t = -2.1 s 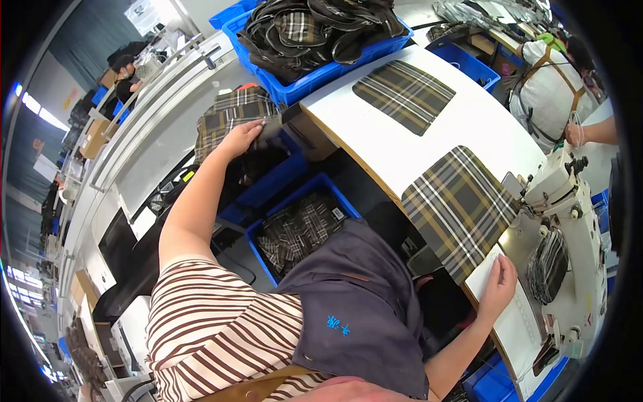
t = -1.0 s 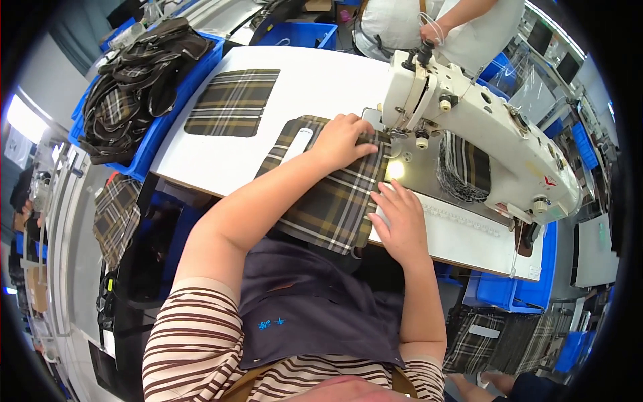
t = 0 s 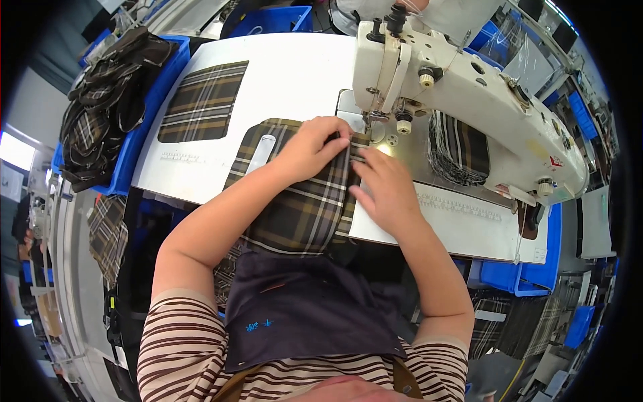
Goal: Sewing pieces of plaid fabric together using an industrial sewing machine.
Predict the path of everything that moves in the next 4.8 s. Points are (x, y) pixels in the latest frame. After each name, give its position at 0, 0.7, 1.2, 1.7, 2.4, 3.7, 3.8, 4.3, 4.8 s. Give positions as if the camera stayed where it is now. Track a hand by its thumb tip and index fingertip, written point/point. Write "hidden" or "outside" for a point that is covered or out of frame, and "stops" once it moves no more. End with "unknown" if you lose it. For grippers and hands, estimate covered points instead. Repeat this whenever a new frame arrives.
plaid fabric panel with white strip: (293, 188) (296, 191) (296, 189) (295, 188) (304, 183) (305, 179) stops
left hand: (349, 143)/(347, 139) (349, 138)/(343, 135) (348, 140)/(342, 139) (348, 140)/(348, 139) (355, 150)/(363, 139) (318, 247)/(345, 226) (325, 248)/(343, 230) (322, 250)/(334, 243) (324, 249)/(334, 242)
right hand: (356, 190)/(358, 168) (351, 211)/(353, 194) (347, 216)/(348, 196) (347, 214)/(349, 195) (362, 201)/(363, 186) (339, 267)/(346, 262) (338, 258)/(348, 252) (333, 247)/(324, 256) (332, 258)/(327, 257)

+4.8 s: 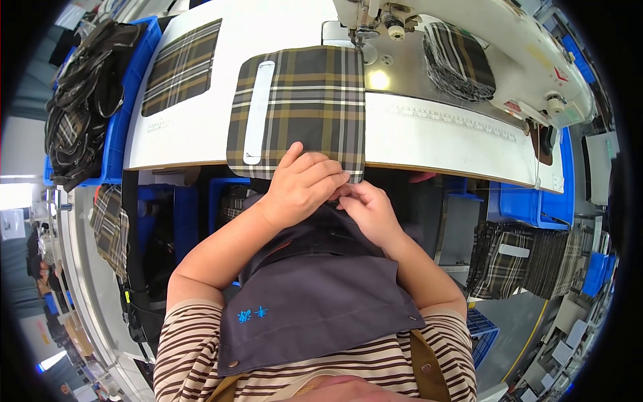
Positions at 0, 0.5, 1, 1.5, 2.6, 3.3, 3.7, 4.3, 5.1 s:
plaid fabric panel with white strip: (298, 113) (294, 111) (292, 99) (291, 75) (293, 27) (295, 19) (303, 20) (295, 30) (341, 142)
left hand: (333, 185)/(344, 174) (343, 179)/(350, 167) (349, 156)/(363, 123) (353, 127)/(363, 98) (350, 72)/(345, 53) (346, 52)/(348, 40) (337, 48)/(339, 41) (331, 46)/(331, 35) (336, 208)/(362, 157)
right hand: (344, 195)/(339, 195) (363, 191)/(360, 178) (363, 180)/(360, 168) (368, 144)/(366, 138) (370, 94)/(366, 80) (369, 95)/(368, 73) (367, 93)/(368, 74) (334, 174)/(328, 155) (363, 166)/(344, 163)

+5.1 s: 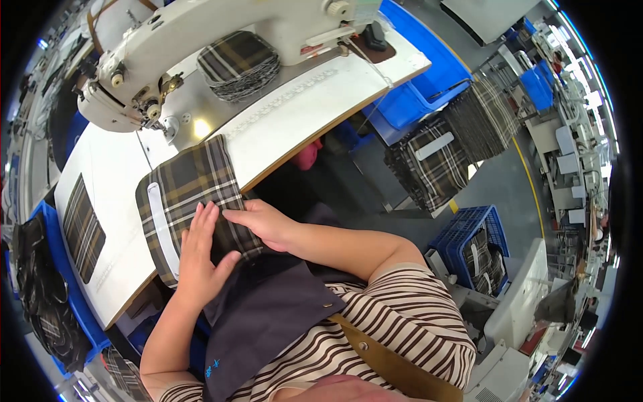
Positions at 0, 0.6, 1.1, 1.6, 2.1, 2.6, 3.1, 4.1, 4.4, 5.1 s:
plaid fabric panel with white strip: (196, 209) (446, 165) (437, 156) stops
plain plaid fabric panel: (83, 228) (83, 228) (83, 228) (83, 228) (84, 231) (159, 204) (160, 215) stops
plaid fabric panel with white strip: (123, 372) (123, 372) (123, 372) (123, 372) (123, 372) (123, 372) (123, 372) (112, 386) (75, 323) (164, 215)
left hand: (232, 254)/(214, 207) (184, 209)/(179, 185) (138, 219)/(130, 201) (92, 230)/(87, 226) (84, 231)/(85, 231) (185, 204)/(180, 194) (126, 356)/(120, 362) (91, 395)/(91, 392) unknown
right hand: (226, 210)/(215, 217) (456, 176)/(454, 174) (446, 170)/(454, 171) (387, 105)/(392, 87) (197, 175)/(188, 164) (191, 185)/(174, 167) (199, 186)/(184, 167) (197, 187)/(183, 168) (195, 193)/(182, 174) (201, 203)/(194, 190)

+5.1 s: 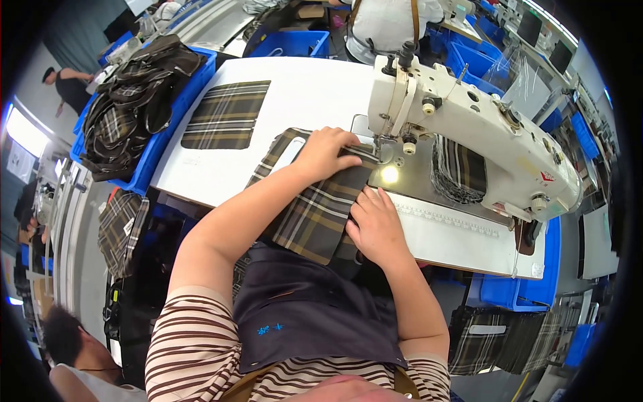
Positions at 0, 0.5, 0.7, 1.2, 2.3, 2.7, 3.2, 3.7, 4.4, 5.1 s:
left hand: (355, 159)/(352, 141) (364, 166)/(359, 153) (361, 163)/(355, 153) (355, 149)/(350, 146) (360, 176)/(367, 166) (364, 174)/(372, 162) (366, 172)/(373, 161) (362, 215)/(365, 191) (335, 259)/(344, 252) (337, 259)/(348, 255)
right hand: (348, 223)/(354, 210) (354, 230)/(359, 212) (356, 230)/(360, 210) (359, 226)/(362, 203) (361, 234)/(364, 211) (364, 229)/(367, 206) (367, 225)/(369, 204) (363, 240)/(367, 223) (343, 260)/(336, 265) (351, 269)/(351, 263)

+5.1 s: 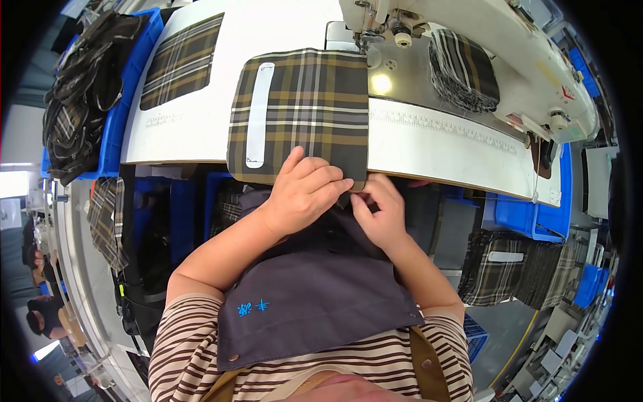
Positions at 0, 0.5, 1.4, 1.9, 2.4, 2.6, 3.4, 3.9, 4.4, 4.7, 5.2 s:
plaid fabric panel with white strip: (300, 119) (293, 114) (292, 77) (295, 55) (296, 36) (298, 31) (299, 24) (297, 24) (291, 27) (278, 83) (399, 183)
left hand: (336, 189)/(347, 182) (349, 176)/(363, 146) (355, 128)/(364, 93) (357, 100)/(363, 71) (352, 73)/(347, 57) (352, 63)/(352, 41) (348, 47)/(352, 31) (349, 46)/(352, 28) (345, 42)/(332, 19) (335, 116)/(331, 76) (229, 71)/(222, 55)
right hand: (354, 198)/(353, 191) (365, 197)/(363, 188) (368, 154)/(366, 146) (371, 122)/(370, 116) (372, 96)/(369, 88) (370, 95)/(369, 80) (372, 98)/(370, 76) (373, 98)/(373, 78) (339, 173)/(336, 156) (344, 194)/(335, 186) (433, 200)/(429, 191)

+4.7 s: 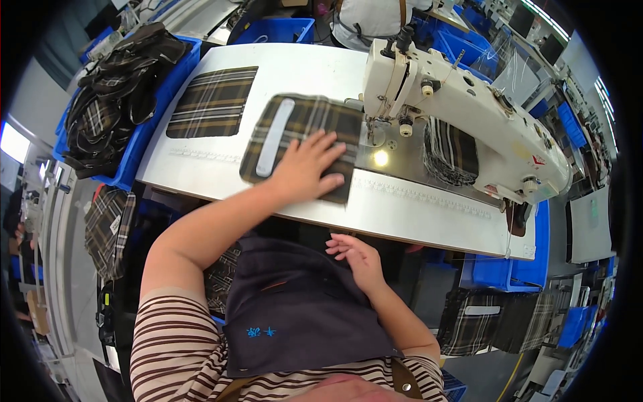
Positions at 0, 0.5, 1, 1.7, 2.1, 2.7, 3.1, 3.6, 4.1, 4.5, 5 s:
plaid fabric panel with white strip: (303, 148) (392, 245) (484, 321) stops
plain plaid fabric panel: (211, 103) (211, 103) (222, 92) (237, 92) (324, 178) stops
plaid fabric panel with white strip: (109, 227) (109, 227) (109, 227) (109, 227) (109, 227) (103, 235) (109, 228) (247, 160) (299, 179) (292, 179) (299, 182)
left hand: (341, 182)/(343, 147) (257, 123)/(254, 107) (216, 111)/(215, 108) (228, 100)/(229, 100) (332, 220)/(334, 203) (127, 188)/(123, 187) (121, 202)/(121, 201) (199, 120)/(220, 124) (340, 128)/(347, 120) (345, 127)/(347, 126) (356, 135)/(352, 135)
right hand: (341, 249)/(333, 242) (415, 259)/(412, 252) (487, 340)/(489, 338) (455, 290)/(455, 286) (362, 208)/(361, 196) (348, 178)/(354, 159) (352, 175)/(358, 162) (344, 182)/(352, 166) (341, 190)/(346, 174) (335, 199)/(337, 178) (350, 202)/(352, 187)

